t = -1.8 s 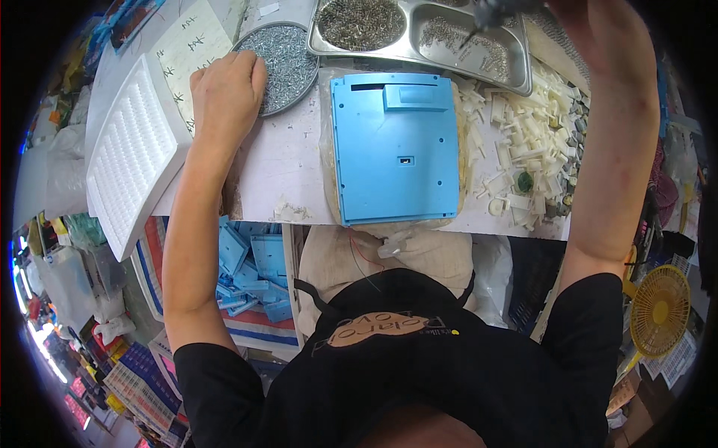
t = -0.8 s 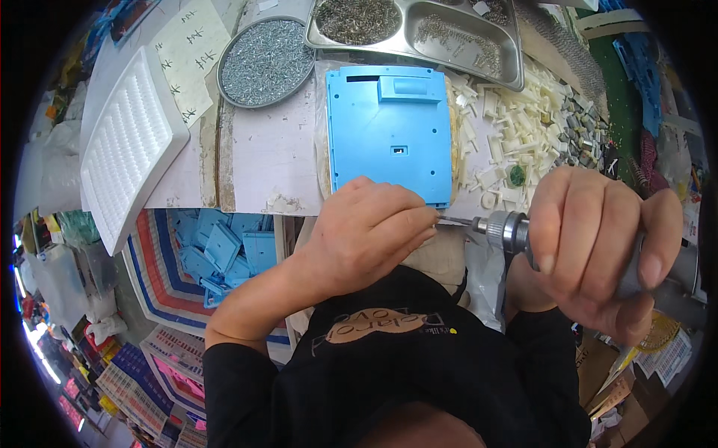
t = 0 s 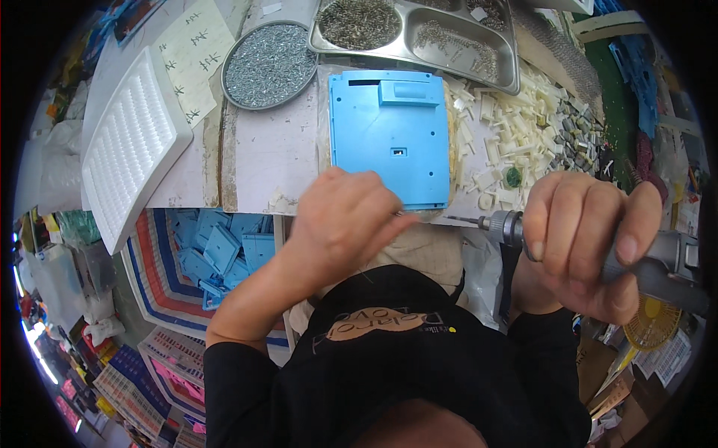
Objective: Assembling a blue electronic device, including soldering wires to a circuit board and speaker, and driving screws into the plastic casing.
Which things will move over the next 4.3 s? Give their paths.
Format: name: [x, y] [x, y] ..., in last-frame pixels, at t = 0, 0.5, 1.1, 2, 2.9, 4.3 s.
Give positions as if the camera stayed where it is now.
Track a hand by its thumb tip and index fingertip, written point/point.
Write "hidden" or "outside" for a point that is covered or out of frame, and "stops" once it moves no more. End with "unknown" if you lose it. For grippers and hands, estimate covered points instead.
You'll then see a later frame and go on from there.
gray electric screwdriver: [623, 255] [582, 243] [561, 241] [541, 23] [468, 29] outside
left hand: [392, 210]/[387, 208] [396, 180]/[383, 177] [401, 183]/[392, 175] [398, 193]/[390, 184] [357, 162]/[359, 150] [297, 118]/[291, 113]
right hand: [613, 302]/[623, 244] [504, 252]/[515, 214] [447, 215]/[474, 205] [459, 24]/[471, 34] [572, 104]/[463, 20] [306, 35]/[333, 38]

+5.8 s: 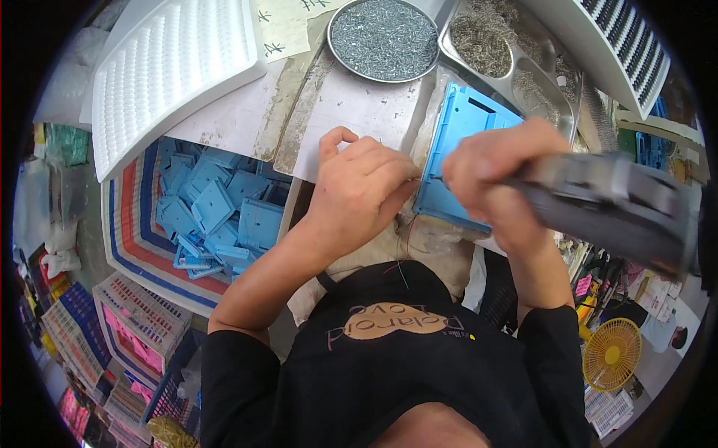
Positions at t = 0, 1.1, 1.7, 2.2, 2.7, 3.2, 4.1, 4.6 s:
blue plastic device casing: [466, 155] [466, 155] [466, 155] [471, 164] [181, 229] hidden hidden hidden
gray electric screwdriver: [589, 202] [578, 269] [627, 208] [634, 262] [660, 193] [661, 75] stops
black oblong case: hidden hidden hidden hidden hidden hidden [570, 335] [560, 316]
left hand: [412, 185]/[409, 180] [407, 167]/[445, 138] [464, 181]/[479, 170] [480, 148]/[493, 122] [174, 250]/[171, 253] [160, 193]/[124, 209] [144, 107]/[129, 95] [148, 116]/[128, 94]
right hand: [485, 200]/[493, 169] [496, 264]/[507, 236] [598, 176]/[591, 161] [613, 249]/[604, 226] [655, 207]/[666, 171] unknown

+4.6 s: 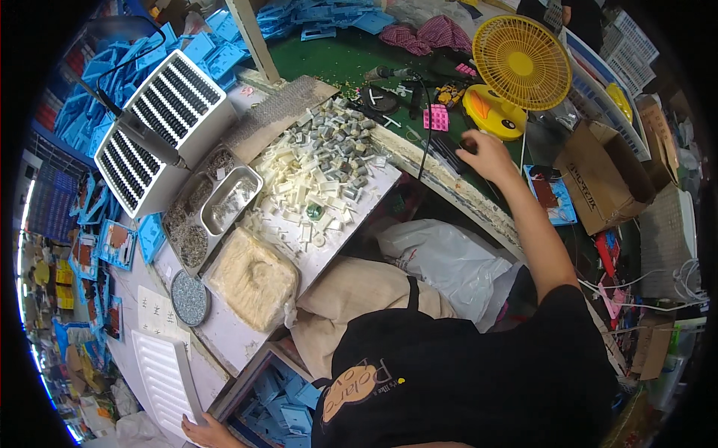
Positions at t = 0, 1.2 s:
black oblong case: [470, 146] [359, 256]
left hand: [199, 416]/[180, 416] [360, 301]/[320, 248]
right hand: [458, 155]/[464, 138] [402, 286]/[369, 183]

